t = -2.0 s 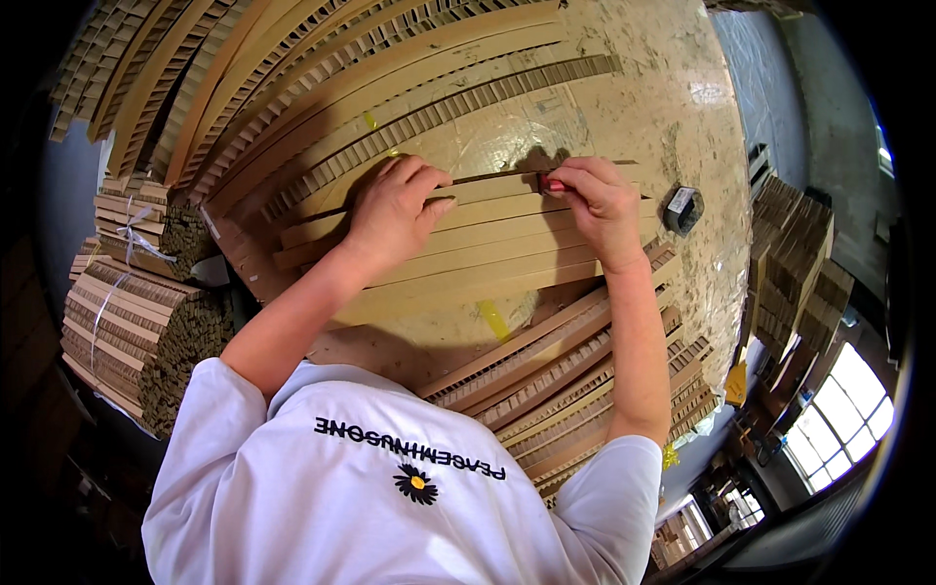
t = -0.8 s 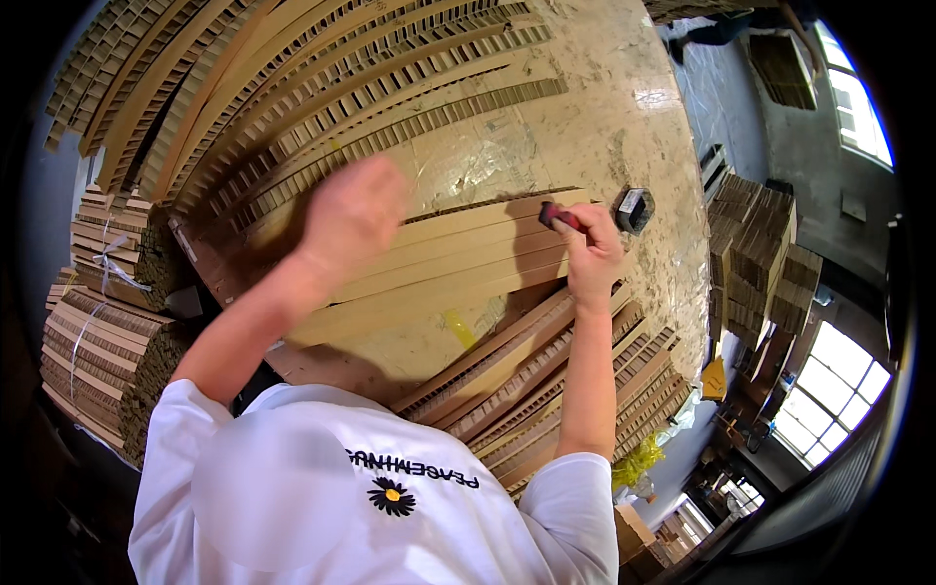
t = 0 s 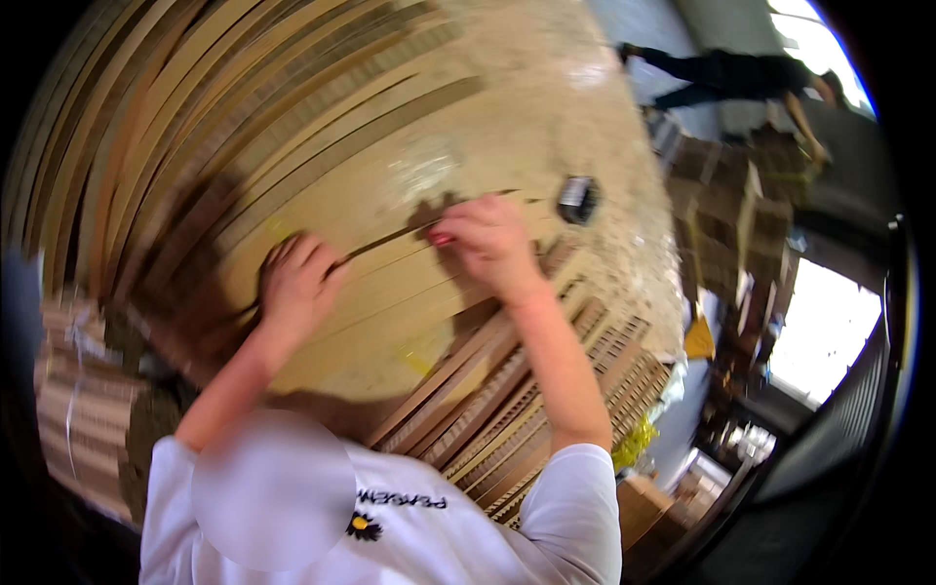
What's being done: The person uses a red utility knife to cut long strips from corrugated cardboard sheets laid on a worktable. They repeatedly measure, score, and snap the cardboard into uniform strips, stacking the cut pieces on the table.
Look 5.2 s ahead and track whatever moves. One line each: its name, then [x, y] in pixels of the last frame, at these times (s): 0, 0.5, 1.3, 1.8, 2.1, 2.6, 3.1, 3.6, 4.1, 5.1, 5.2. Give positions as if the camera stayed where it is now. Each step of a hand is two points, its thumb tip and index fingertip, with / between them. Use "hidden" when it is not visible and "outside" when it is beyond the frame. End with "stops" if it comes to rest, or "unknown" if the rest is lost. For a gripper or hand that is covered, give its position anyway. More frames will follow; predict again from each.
red and black hand stamp: [440, 235] [433, 232] [514, 254] [432, 246] [395, 227] [390, 224] [391, 226] [439, 216] [395, 249] stops
honeycomb cardboard strip: [366, 256] [356, 254] [292, 159] [292, 159] [292, 159] [292, 159] [292, 159] [292, 159] hidden hidden hidden
honeycomb cardboard strip: [376, 278] [376, 278] [382, 276] [320, 243] [315, 251] [316, 251] [313, 256] [312, 255] [270, 137] [253, 187] [253, 187]
honeycomb cardboard strip: [385, 297] [385, 297] [390, 294] [329, 264] [324, 272] [323, 273] [312, 278] stops
honeycomb cardboard strip: [393, 314] [393, 314] [398, 312] [336, 284] [332, 292] [330, 293] [319, 300] stops
honeycomb cardboard strip: [402, 331] [402, 331] [406, 329] [344, 304] [338, 310] [334, 311] [321, 316] stops
left hand: [341, 266]/[333, 264] [336, 265]/[329, 266] [364, 335]/[352, 263] [282, 343]/[266, 272] [289, 343]/[268, 273] [289, 343]/[269, 272] [277, 305]/[261, 259] [280, 264]/[278, 256] [206, 199]/[201, 178] [296, 292]/[287, 278] [296, 292]/[286, 278]
right hand: [450, 235]/[444, 230] [438, 238]/[436, 237] [512, 262]/[520, 252] [445, 253]/[438, 238] [408, 233]/[397, 221] [402, 230]/[392, 217] [399, 227]/[392, 220] [427, 236]/[424, 221] [406, 252]/[396, 243] [399, 248]/[390, 239] [399, 249]/[389, 240]

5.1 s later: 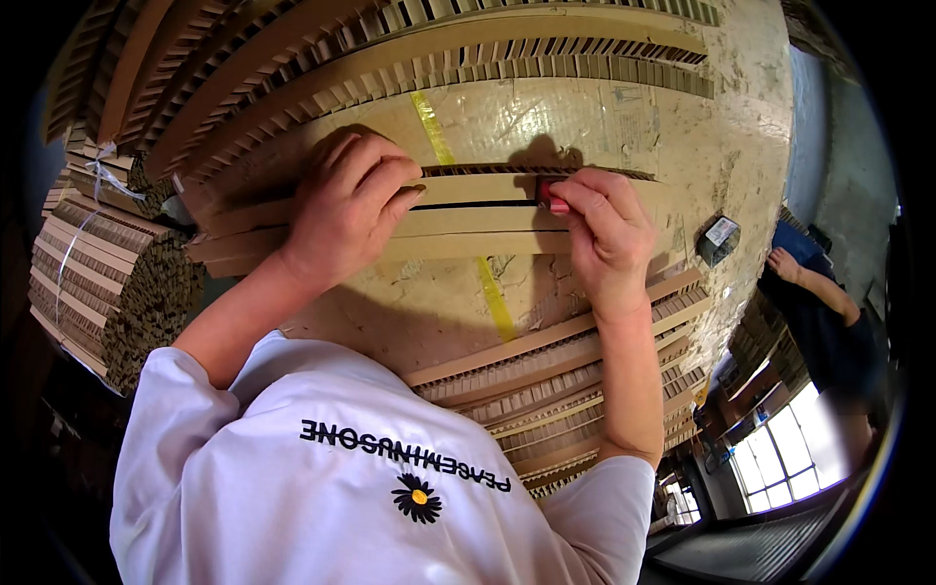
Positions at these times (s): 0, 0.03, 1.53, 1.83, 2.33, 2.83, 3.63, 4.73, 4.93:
red and black hand stamp: [551, 195] [553, 195] [544, 218] [541, 218] [536, 215] [636, 245] [546, 245] [483, 423] [463, 444]
honeycomb cardboard strip: [436, 190] [436, 189] [434, 178] [434, 180] [431, 177] [463, 108] [438, 40] hidden hidden
honeycomb cardboard strip: [437, 221] [437, 221] [436, 207] [436, 208] [433, 206] [462, 148] [441, 60] hidden hidden
honeycomb cardboard strip: [439, 246] [439, 246] [439, 246] [439, 246] [439, 246] [439, 246] [452, 230] outside outside
left hand: [407, 194]/[406, 174] [408, 195]/[405, 175] [407, 224]/[415, 166] [410, 228]/[419, 172] [406, 223]/[413, 163] [408, 186]/[426, 109] [398, 247]/[411, 214] outside [405, 140]/[413, 121]
right hand: [559, 202]/[561, 189] [559, 202]/[560, 190] [549, 230]/[555, 217] [557, 230]/[551, 214] [549, 222]/[544, 212] [630, 252]/[649, 245] [552, 250]/[556, 242] [485, 429]/[491, 425] [466, 446]/[469, 437]

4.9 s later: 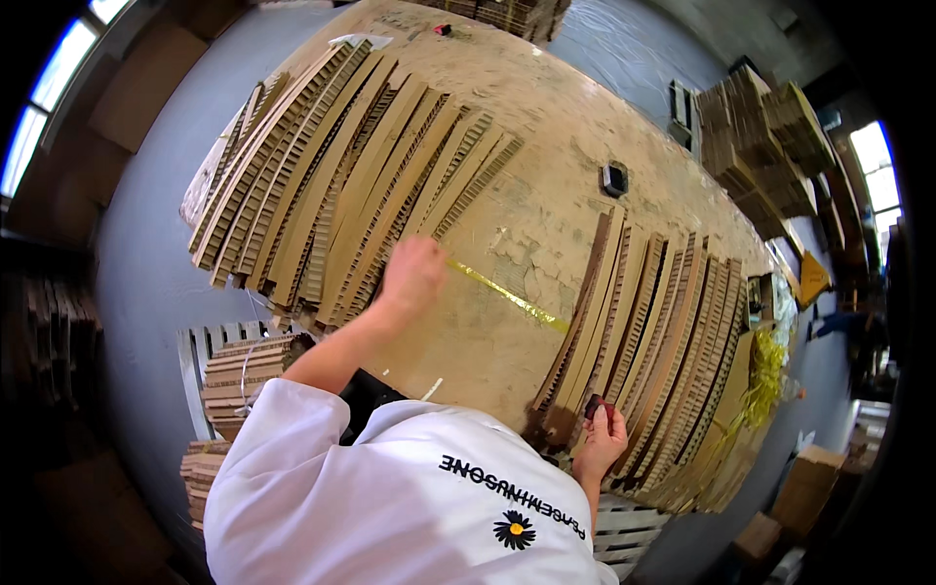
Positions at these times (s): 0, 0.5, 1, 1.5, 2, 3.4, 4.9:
red and black hand stamp: [598, 409] [617, 403] [624, 392] [633, 405] [620, 411] [613, 386] [546, 321]
honeycomb cardboard strip: [578, 300] [578, 300] [578, 300] [558, 332] [535, 302] [535, 302] [471, 260]
honeycomb cardboard strip: hidden [595, 322] [595, 322] [595, 322] [589, 321] [531, 297] [479, 268]
honeycomb cardboard strip: hidden hidden hidden [598, 327] [598, 327] [575, 315] [497, 278]
honeycomb cardboard strip: hidden hidden hidden hidden hidden [605, 340] [539, 304]
left hand: [441, 272]/[437, 263] [519, 334]/[516, 319] [604, 363]/[588, 329] [565, 337]/[556, 284] [610, 347]/[598, 323] [580, 363]/[573, 321] [484, 318]/[460, 270]
right hand: [600, 408]/[599, 403] [623, 401]/[624, 394] [632, 397]/[629, 390] [641, 409]/[642, 403] [629, 417]/[628, 410] [625, 389]/[621, 384] [555, 319]/[547, 319]

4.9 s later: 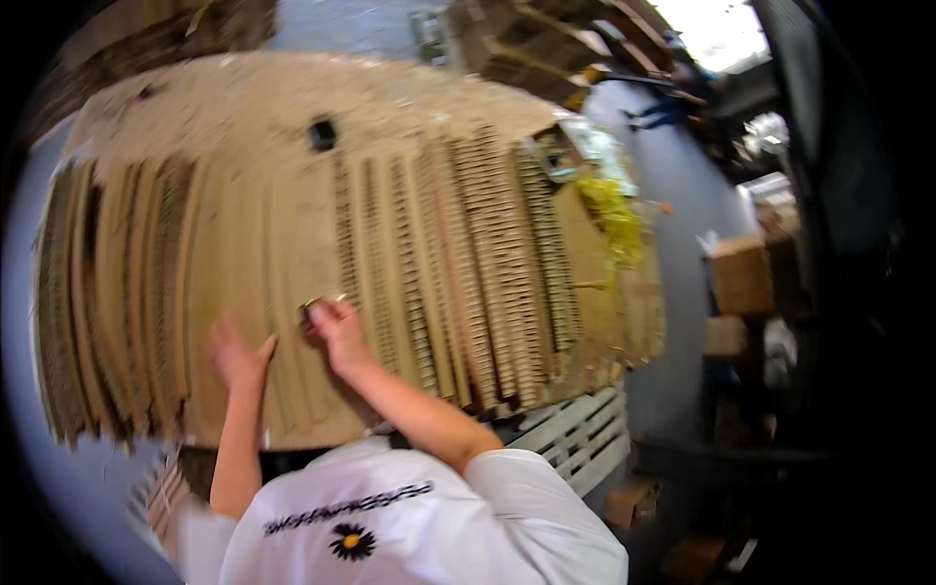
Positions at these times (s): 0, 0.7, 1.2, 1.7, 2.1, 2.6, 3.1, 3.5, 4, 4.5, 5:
red and black hand stamp: [310, 313] [274, 312] [290, 319] [300, 332] [277, 340] [348, 139] [323, 140] [334, 137] [241, 193] [278, 194] [263, 231]
honeycomb cardboard strip: [222, 300] [206, 277] [210, 279] [227, 300] [211, 319] [227, 286] [222, 276] [226, 279] [232, 298] [247, 297] [240, 316]
honeycomb cardboard strip: [241, 300] [220, 278] [224, 282] [240, 302] [225, 320] [239, 285] [233, 274] [237, 278] [243, 297] [262, 295] [244, 320]
honeycomb cardboard strip: [257, 300] [235, 280] [239, 285] [253, 304] [237, 321] [251, 285] [245, 274] [249, 278] [255, 298] [274, 297] [259, 326]
honeycomb cardboard strip: [273, 300] [251, 283] [257, 289] [266, 307] [245, 325] [257, 284] [252, 270] [255, 275] [266, 296] [287, 297] [267, 331]
honeycomb cardboard strip: [288, 300] [261, 284] [269, 291] [276, 309] [256, 326] [269, 284] [262, 270] [264, 276] [276, 297] [296, 300] [278, 335]
honeycomb cardboard strip: [304, 300] [272, 284] [274, 292] [284, 309] [274, 324] [288, 285] [278, 277] [281, 280] [289, 305] [305, 308] [292, 340]
left hand: [269, 342]/[223, 313] [281, 352]/[221, 320] [267, 355]/[215, 322] [240, 428]/[213, 430] [240, 410]/[204, 418] [301, 367]/[245, 340] [296, 381]/[241, 346] [288, 372]/[232, 336] [280, 405]/[229, 361] [286, 395]/[239, 349] [294, 378]/[241, 345]
right hand: [315, 306]/[311, 310] [275, 296]/[273, 300] [292, 306]/[291, 312] [301, 323]/[298, 326] [277, 327]/[274, 327] [347, 135]/[350, 134] [326, 139]/[328, 135] [329, 132]/[332, 129] [243, 187]/[240, 186] [279, 189]/[277, 187] [266, 228]/[263, 221]

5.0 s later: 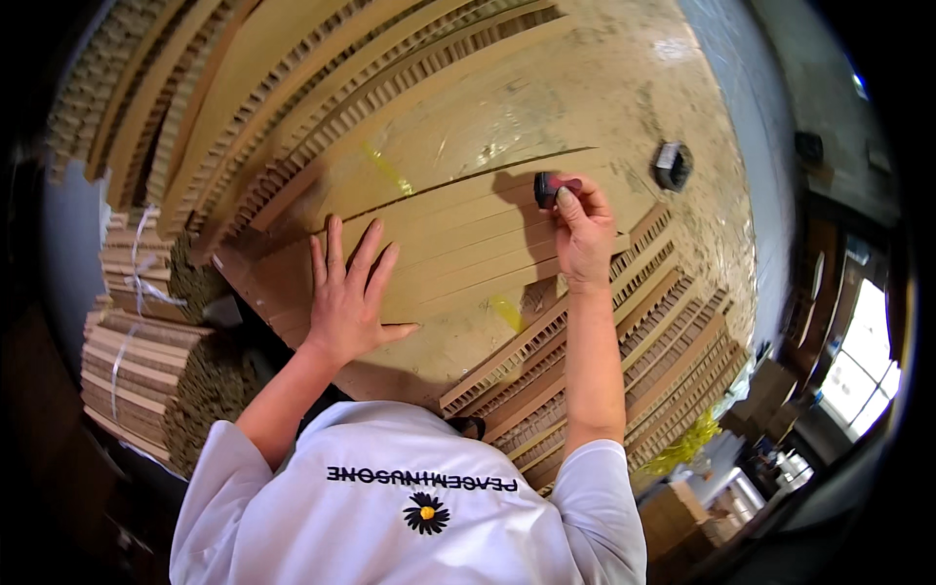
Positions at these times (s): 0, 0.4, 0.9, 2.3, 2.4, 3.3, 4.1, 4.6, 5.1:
red and black hand stamp: [553, 189] [536, 180] [535, 185] [570, 175] [566, 189] [537, 204] [596, 183] [552, 221] [548, 216]
honeycomb cardboard strip: [417, 209] [424, 226] [432, 223] [447, 181] [431, 128] [391, 151] stops
honeycomb cardboard strip: [424, 231] [431, 241] [439, 237] [461, 211] [461, 211] [461, 221] [448, 140] [377, 139] [377, 139]
honeycomb cardboard strip: [431, 253] [439, 264] [446, 262] [465, 236] [465, 236] [465, 236] [465, 236] [475, 238] [473, 237]
honeycomb cardboard strip: [437, 272] [446, 277] [453, 274] [474, 241] stops
honeycomb cardboard strip: [443, 290] [453, 293] [459, 292] [483, 258] stops
honeycomb cardboard strip: [449, 304] [458, 305] [464, 301] [489, 274] stops
left hand: [405, 327]/[393, 249] [407, 339]/[391, 266] [408, 337]/[390, 261] [433, 189]/[427, 181] [411, 148]/[409, 137] [456, 224]/[449, 215] [431, 161]/[431, 147] [466, 238]/[461, 231] [464, 237]/[463, 229]
right hand: [560, 192]/[562, 179] [539, 187]/[539, 171] [541, 193]/[538, 177] [571, 179]/[570, 162] [569, 198]/[568, 181] [546, 213]/[539, 197] [590, 197]/[593, 177] [558, 231]/[554, 216] [556, 225]/[552, 211]

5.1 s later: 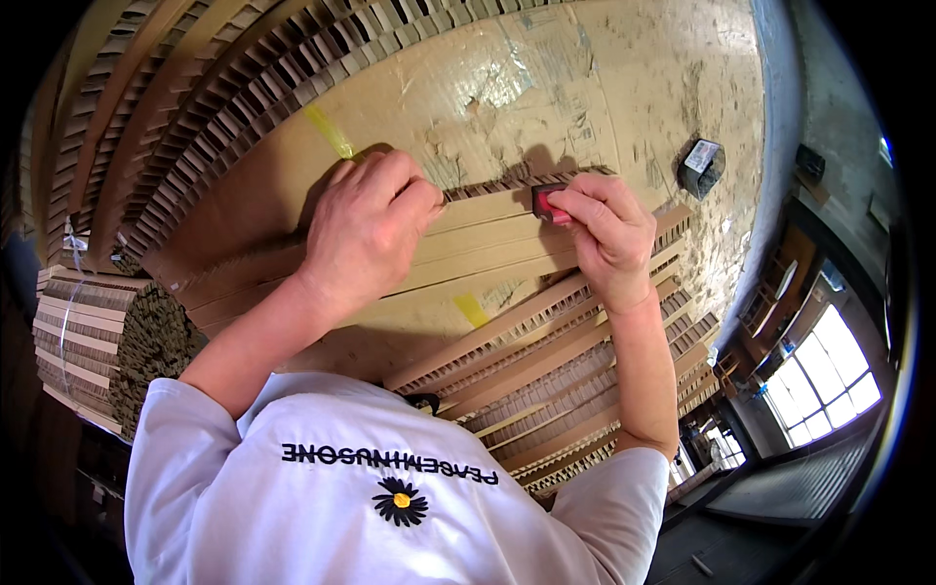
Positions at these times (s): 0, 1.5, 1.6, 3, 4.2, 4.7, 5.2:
red and black hand stamp: [551, 203] [551, 230] [550, 230] [637, 248] [550, 253] stops
honeycomb cardboard strip: [442, 218] [350, 93] [350, 93] hidden hidden hidden hidden
honeycomb cardboard strip: [446, 243] [452, 243] [451, 243] [458, 100] [367, 148] stops
left hand: [430, 213]/[429, 205] [440, 241]/[439, 231] [440, 240]/[440, 229] [424, 148]/[427, 134] [447, 260]/[446, 253] [447, 259]/[447, 254] [448, 243]/[447, 239]
right hand: [558, 215]/[560, 201] [564, 243]/[560, 232] [563, 243]/[559, 231] [623, 256]/[639, 245] [557, 265]/[558, 253] [563, 262]/[557, 252] [562, 254]/[563, 246]

